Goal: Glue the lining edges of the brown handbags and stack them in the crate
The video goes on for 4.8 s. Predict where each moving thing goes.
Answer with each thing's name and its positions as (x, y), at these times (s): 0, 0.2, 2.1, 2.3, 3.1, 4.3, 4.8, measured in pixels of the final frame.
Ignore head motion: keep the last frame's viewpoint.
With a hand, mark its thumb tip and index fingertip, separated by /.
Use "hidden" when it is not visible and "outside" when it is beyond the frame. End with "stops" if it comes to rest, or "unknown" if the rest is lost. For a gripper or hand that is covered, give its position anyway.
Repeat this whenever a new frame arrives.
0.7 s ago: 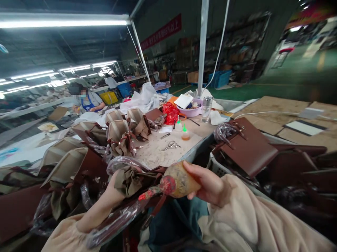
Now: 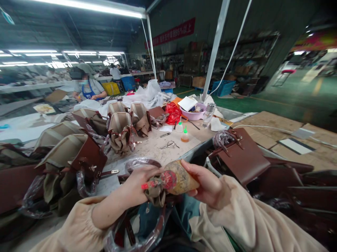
red-tipped glue bottle: (176, 178) (171, 175) hidden hidden (195, 184) (192, 183) (189, 182)
brown handbag with olive lining: (147, 203) (148, 202) hidden hidden (142, 194) (145, 208) (146, 208)
right hand: (179, 161)/(170, 170) (175, 164)/(164, 169) unknown

